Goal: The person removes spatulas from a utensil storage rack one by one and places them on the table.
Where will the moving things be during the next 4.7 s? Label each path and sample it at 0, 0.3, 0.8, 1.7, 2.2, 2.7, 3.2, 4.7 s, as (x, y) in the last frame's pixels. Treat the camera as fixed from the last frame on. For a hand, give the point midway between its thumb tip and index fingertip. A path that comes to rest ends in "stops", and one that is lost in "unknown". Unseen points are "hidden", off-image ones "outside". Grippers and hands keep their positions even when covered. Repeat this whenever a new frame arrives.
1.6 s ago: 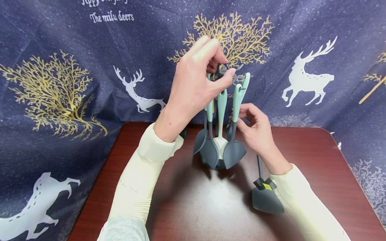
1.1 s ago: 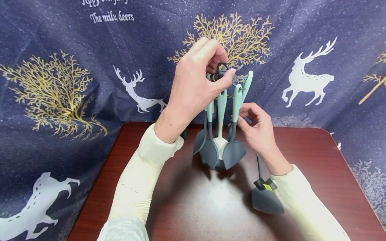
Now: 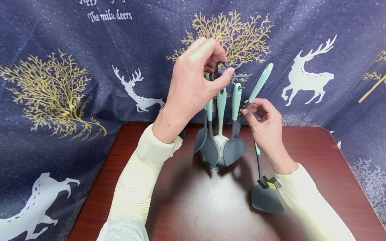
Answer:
gray spatula with mint handle: (245, 110) (249, 109) (255, 108) (264, 110) (271, 112) (278, 116) (282, 122) (291, 140)
right hand: (245, 107) (248, 106) (255, 105) (266, 107) (272, 109) (279, 114) (283, 119) (291, 135)

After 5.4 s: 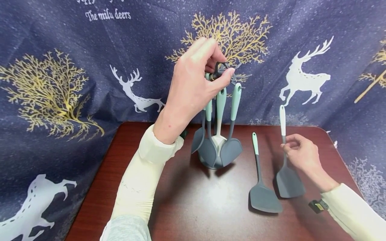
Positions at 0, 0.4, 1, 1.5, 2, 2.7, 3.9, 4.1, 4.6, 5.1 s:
gray spatula with mint handle: (285, 149) (283, 155) (284, 161) (285, 165) (285, 169) (285, 171) (283, 171) (283, 171) (283, 172) (286, 178)
right hand: (284, 143) (283, 148) (283, 154) (283, 157) (284, 160) (284, 163) (284, 164) (284, 164) (284, 163) (288, 151)

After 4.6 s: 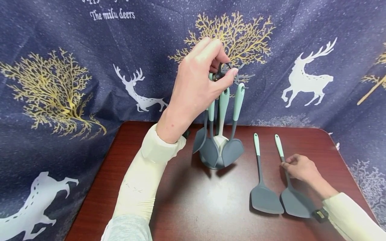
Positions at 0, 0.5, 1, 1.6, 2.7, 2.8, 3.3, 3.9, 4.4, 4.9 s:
right hand: (286, 164) (290, 152) (286, 143) (278, 138) (261, 134) (259, 134) (251, 129) (243, 123) (238, 120) (234, 120)

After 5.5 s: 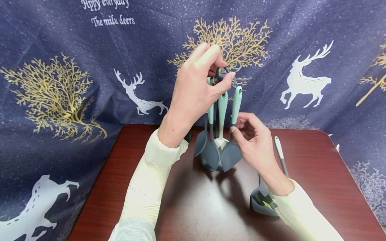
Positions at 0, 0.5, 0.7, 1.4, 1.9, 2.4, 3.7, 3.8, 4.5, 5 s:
gray spatula with mint handle: (233, 129) (233, 129) (233, 130) (234, 129) (235, 130) (236, 130) (249, 131) (251, 129) (268, 127) (282, 126)
right hand: (232, 123) (232, 123) (232, 123) (233, 123) (234, 123) (235, 124) (251, 123) (253, 122) (269, 121) (285, 120)

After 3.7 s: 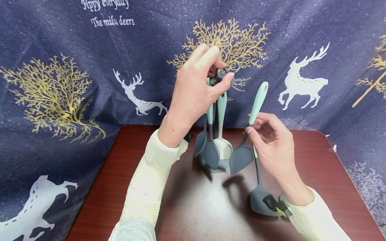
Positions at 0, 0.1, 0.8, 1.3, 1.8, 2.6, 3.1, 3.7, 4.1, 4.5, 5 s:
gray spatula with mint handle: (248, 131) (250, 129) (266, 127) (280, 126) (294, 128) (311, 132) (319, 134) (326, 136) (327, 140) (326, 144) (325, 148)
right hand: (249, 123) (251, 122) (268, 121) (283, 120) (298, 120) (314, 125) (325, 125) (332, 126) (333, 127) (334, 130) (327, 133)

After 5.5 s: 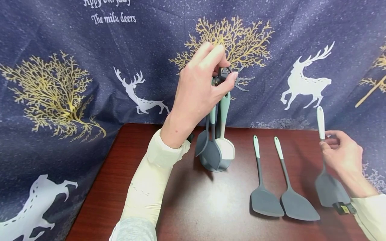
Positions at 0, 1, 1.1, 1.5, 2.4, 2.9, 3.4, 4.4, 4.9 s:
gray spatula with mint handle: (324, 153) (317, 166) (317, 167) (315, 171) (314, 176) stops
right hand: (324, 138) (315, 150) (314, 151) (312, 156) (310, 161) stops

